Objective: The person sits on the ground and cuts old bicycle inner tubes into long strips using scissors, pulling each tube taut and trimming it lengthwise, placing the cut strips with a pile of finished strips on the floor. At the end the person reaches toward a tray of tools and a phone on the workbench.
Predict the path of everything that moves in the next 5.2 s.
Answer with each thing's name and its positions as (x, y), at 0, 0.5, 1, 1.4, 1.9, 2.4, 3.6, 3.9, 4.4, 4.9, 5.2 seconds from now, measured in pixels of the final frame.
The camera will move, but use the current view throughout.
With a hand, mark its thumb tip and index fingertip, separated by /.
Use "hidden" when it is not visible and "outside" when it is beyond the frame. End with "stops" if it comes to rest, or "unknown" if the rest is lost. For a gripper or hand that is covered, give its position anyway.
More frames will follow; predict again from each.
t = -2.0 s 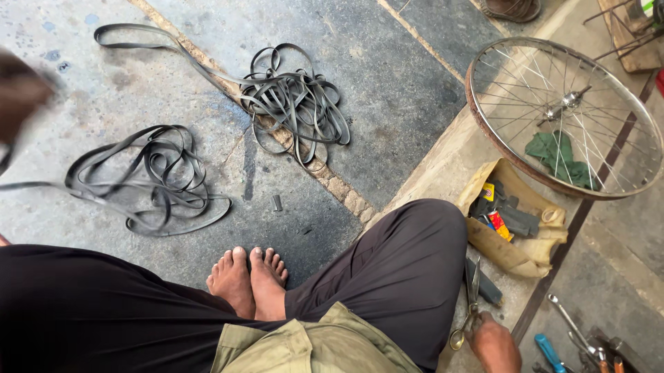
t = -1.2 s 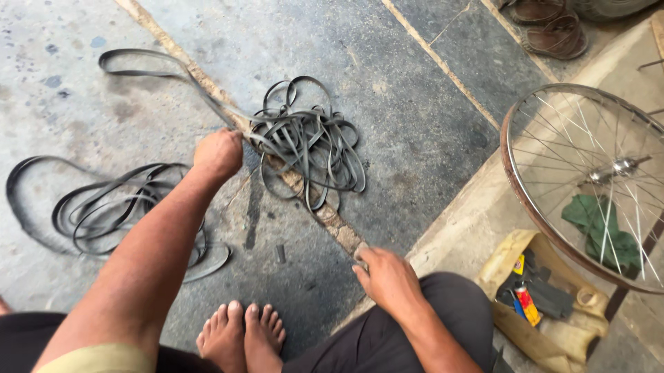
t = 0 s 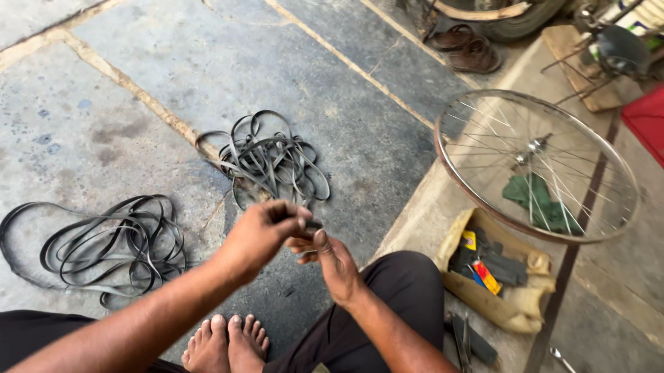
long black rubber strip: (309, 224) (328, 323) (274, 350) (275, 333) (289, 322) (290, 326) (333, 319) (256, 327) (317, 319) (260, 325) (297, 313)
left hand: (301, 222)/(306, 219) (305, 359)/(306, 358) (279, 346)/(283, 334) (274, 343)/(277, 347) (276, 347)/(278, 345) (274, 352)/(288, 334) (244, 343)/(251, 344) (250, 329)/(270, 295) (238, 347)/(250, 347) (251, 337)/(273, 293) (232, 340)/(248, 330)
right hand: (318, 233)/(295, 233) (341, 266)/(327, 257) (290, 295)/(282, 284) (310, 286)/(308, 246) (338, 272)/(344, 231) (323, 279)/(336, 239) (453, 231)/(453, 219) (286, 297)/(283, 310) (463, 223)/(453, 220) (266, 311)/(262, 323) (416, 223)/(410, 225)

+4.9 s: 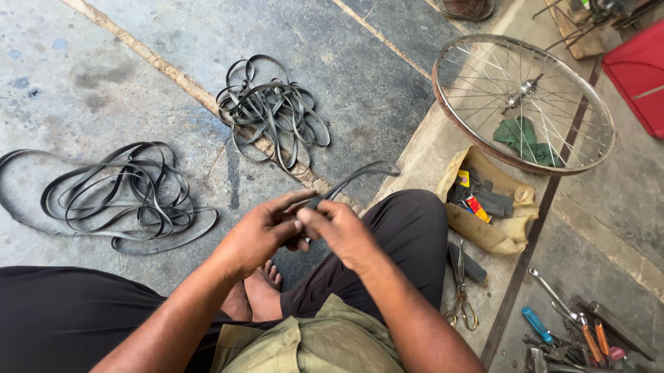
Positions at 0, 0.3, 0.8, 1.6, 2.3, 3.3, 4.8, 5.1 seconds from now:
long black rubber strip: (316, 201) (357, 176) (300, 193) (311, 191) (365, 169) (303, 182) (313, 184) (325, 177)
left hand: (300, 223)/(313, 192) (285, 225)/(296, 220) (281, 214)/(294, 197) (286, 223)/(299, 209) (288, 224)/(295, 230) (281, 213)/(296, 191) (284, 224)/(295, 196) (284, 226)/(301, 218)
right hand: (307, 208)/(302, 222) (439, 121)/(431, 127) (371, 157)/(361, 167) (328, 179)/(327, 159) (445, 118)/(440, 119) (339, 171)/(330, 184) (339, 153)/(334, 154) (364, 136)/(354, 135)

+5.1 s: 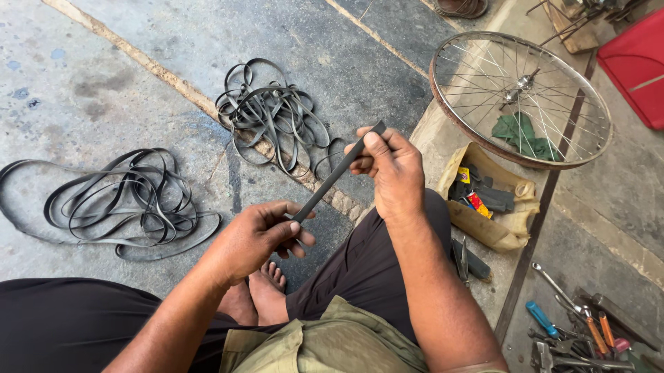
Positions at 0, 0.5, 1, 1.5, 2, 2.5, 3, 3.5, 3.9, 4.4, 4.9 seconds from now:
long black rubber strip: (334, 176) (348, 168) (358, 162) (335, 179) (322, 188) (322, 187) (306, 216) (306, 212) (308, 219) (361, 167) (339, 165)
left hand: (295, 226)/(310, 218) (294, 231)/(308, 227) (292, 227)/(305, 214) (310, 234)/(315, 227) (305, 233)/(319, 219) (302, 235)/(316, 220) (300, 225)/(307, 219) (298, 221)/(304, 213) (301, 226)/(307, 217) (282, 219)/(288, 217) (268, 205)/(263, 193)
right hand: (371, 134)/(362, 134) (403, 115)/(395, 114) (427, 108)/(419, 103) (367, 126)/(360, 126) (339, 145)/(337, 133) (343, 141)/(338, 132) (324, 167)/(320, 167) (308, 218)/(309, 201) (314, 205)/(313, 199) (444, 118)/(446, 114) (416, 126)/(416, 121)

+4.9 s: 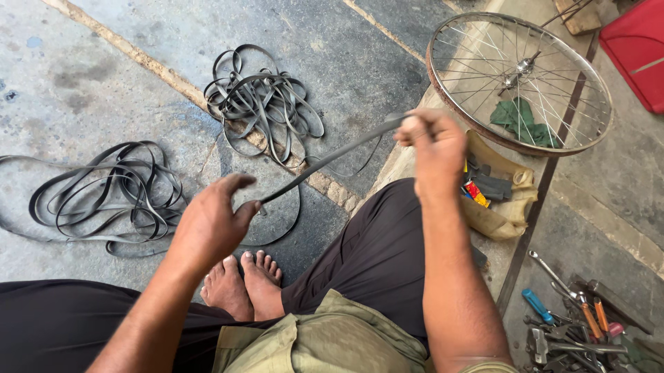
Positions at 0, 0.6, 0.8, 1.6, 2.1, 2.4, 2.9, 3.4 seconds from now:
long black rubber strip: (330, 159) (289, 193) (289, 191) (293, 195) (289, 196) (286, 197) (286, 198) (291, 189)
left hand: (258, 201)/(253, 188) (291, 200)/(300, 195) (291, 197)/(299, 193) (300, 208)/(302, 188) (295, 209)/(299, 198) (293, 209)/(293, 199) (293, 208)/(299, 204) (294, 203)/(299, 196)
right hand: (409, 117)/(409, 111) (312, 215)/(298, 205) (316, 203)/(310, 192) (308, 206)/(311, 203) (306, 205)/(304, 201) (303, 208)/(305, 203) (306, 222)/(302, 208) (315, 215)/(308, 202)

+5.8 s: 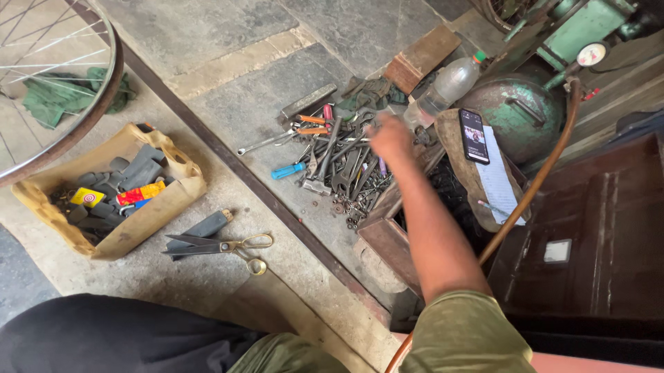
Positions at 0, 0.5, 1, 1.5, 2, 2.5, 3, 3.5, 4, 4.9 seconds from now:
large brass-handled scissors: (223, 247) (228, 249) (244, 239) outside outside outside outside outside (204, 272) (238, 299)
right hand: (363, 126)/(375, 114) (252, 259)/(243, 239) (270, 256)/(262, 235) outside/(131, 350) outside outside outside outside (232, 282)/(230, 260) outside

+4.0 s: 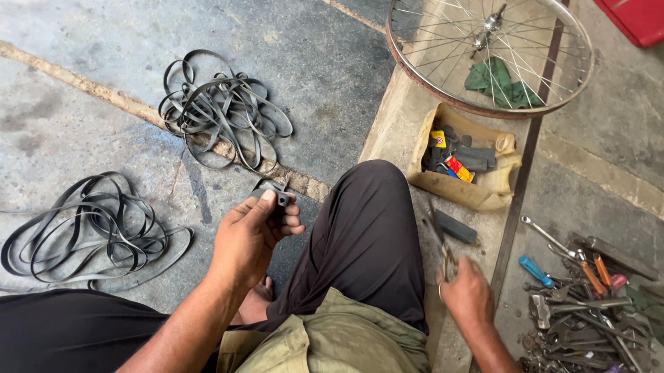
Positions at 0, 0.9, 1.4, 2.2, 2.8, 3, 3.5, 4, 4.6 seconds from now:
large brass-handled scissors: (444, 249) (436, 286) stops
long black rubber strip: (274, 193) (75, 245) (22, 202) hidden hidden hidden hidden hidden hidden
long black rubber strip: hidden hidden (274, 110) (245, 55) (287, 151) (270, 147) (256, 162) (257, 152) (256, 201)
left hand: (266, 194)/(286, 201) (207, 273)/(224, 257) (214, 242)/(231, 231) (127, 154)/(120, 144) (241, 177)/(237, 187) (137, 187)/(138, 195) (83, 207)/(91, 217) (183, 211)/(201, 197) (239, 234)/(252, 227)
right hand: (438, 272)/(457, 262) (382, 170)/(387, 160) (272, 130)/(271, 118) (246, 59)/(250, 60) (332, 153)/(335, 148) (393, 134)/(393, 132) (423, 125)/(421, 124) (349, 162)/(331, 157) (264, 197)/(252, 175)

